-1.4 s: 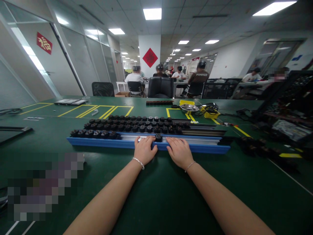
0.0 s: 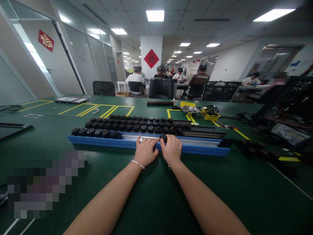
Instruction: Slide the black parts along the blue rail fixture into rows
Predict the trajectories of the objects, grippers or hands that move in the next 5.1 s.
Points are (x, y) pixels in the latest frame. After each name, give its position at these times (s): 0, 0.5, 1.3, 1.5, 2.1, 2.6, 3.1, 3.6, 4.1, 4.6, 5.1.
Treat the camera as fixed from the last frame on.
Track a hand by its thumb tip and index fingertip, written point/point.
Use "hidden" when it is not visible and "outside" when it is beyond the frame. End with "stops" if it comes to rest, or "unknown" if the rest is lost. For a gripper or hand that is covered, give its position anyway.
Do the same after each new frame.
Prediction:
small black plastic part: (164, 138) (165, 138) (168, 138) (168, 138) (170, 138) (173, 138) (174, 138) (175, 138) (176, 139) (177, 140) (180, 140)
right hand: (163, 139)/(165, 137) (164, 139)/(166, 137) (166, 139)/(168, 137) (168, 139)/(169, 137) (169, 140)/(171, 137) (171, 139)/(173, 137) (173, 140)/(175, 137) (173, 140)/(175, 137) (174, 140)/(176, 137) (174, 140)/(177, 138) (177, 140)/(179, 139)

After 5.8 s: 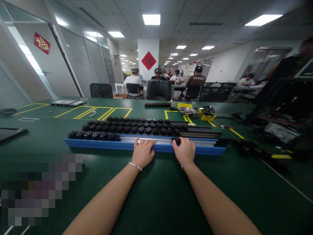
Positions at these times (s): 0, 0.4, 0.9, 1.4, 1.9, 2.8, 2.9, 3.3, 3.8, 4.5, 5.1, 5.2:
small black plastic part: (178, 140) (180, 141) (181, 140) (183, 141) (185, 140) (190, 140) (191, 140) (193, 140) (196, 140) (199, 141) stops
right hand: (175, 141)/(177, 140) (177, 141)/(180, 139) (178, 141)/(181, 140) (181, 141)/(183, 140) (182, 141)/(184, 140) (187, 140)/(189, 141) (188, 140)/(190, 141) (190, 141)/(192, 141) (192, 141)/(195, 141) (196, 141)/(198, 140) stops

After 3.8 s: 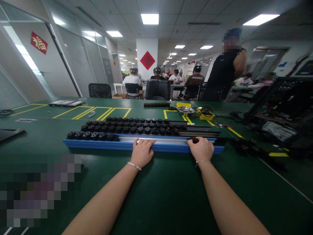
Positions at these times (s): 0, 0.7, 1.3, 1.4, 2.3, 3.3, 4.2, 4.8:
small black plastic part: (195, 140) (198, 140) (200, 140) (201, 140) (205, 140) (209, 140) (213, 140) (215, 140)
right hand: (191, 140)/(194, 140) (194, 140)/(197, 139) (196, 140)/(199, 139) (197, 140)/(200, 140) (201, 140)/(204, 139) (204, 140)/(208, 139) (208, 141)/(212, 139) (209, 141)/(214, 139)

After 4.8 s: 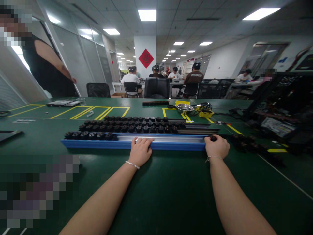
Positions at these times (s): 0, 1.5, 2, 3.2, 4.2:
small black plastic part: (214, 138) (219, 138) (224, 139) (242, 141) hidden
left hand: (150, 147)/(154, 141) (150, 147)/(154, 141) (150, 147)/(154, 141) (124, 134)/(124, 130) (116, 135)/(112, 134)
right hand: (208, 138)/(213, 136) (214, 138)/(218, 136) (219, 138)/(223, 136) (240, 141)/(244, 137) (191, 142)/(190, 137)

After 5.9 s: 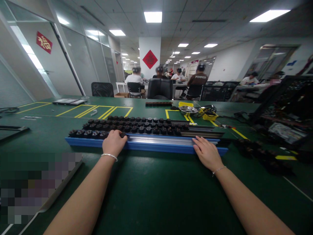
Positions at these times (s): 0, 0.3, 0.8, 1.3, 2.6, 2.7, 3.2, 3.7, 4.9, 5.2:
small black plastic part: (123, 135) (124, 135) (127, 136) (130, 136) (137, 138) (138, 137) (141, 138) (144, 138) (149, 138) (150, 138)
left hand: (125, 136)/(122, 134) (127, 136)/(124, 134) (130, 136)/(126, 135) (134, 137)/(130, 135) (140, 139)/(137, 135) (140, 139)/(137, 135) (141, 139)/(140, 135) (143, 140)/(142, 136) (147, 142)/(145, 139) (147, 142)/(146, 139)

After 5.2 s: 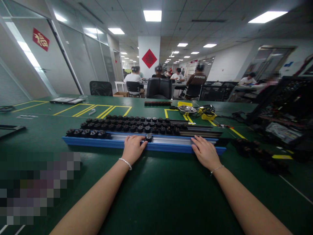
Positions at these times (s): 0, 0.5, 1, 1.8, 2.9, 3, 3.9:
small black plastic part: (149, 138) (151, 138) (153, 138) (155, 138) (159, 138) (160, 138) (165, 139)
left hand: (146, 141)/(145, 139) (148, 143)/(147, 140) (149, 144)/(149, 141) (150, 147)/(152, 141) (150, 147)/(152, 142) unknown
right hand: (193, 145)/(191, 139) (193, 145)/(190, 139) (191, 145)/(190, 140) (162, 149)/(157, 142) (165, 149)/(161, 144) (165, 149)/(161, 144) (168, 147)/(167, 145)

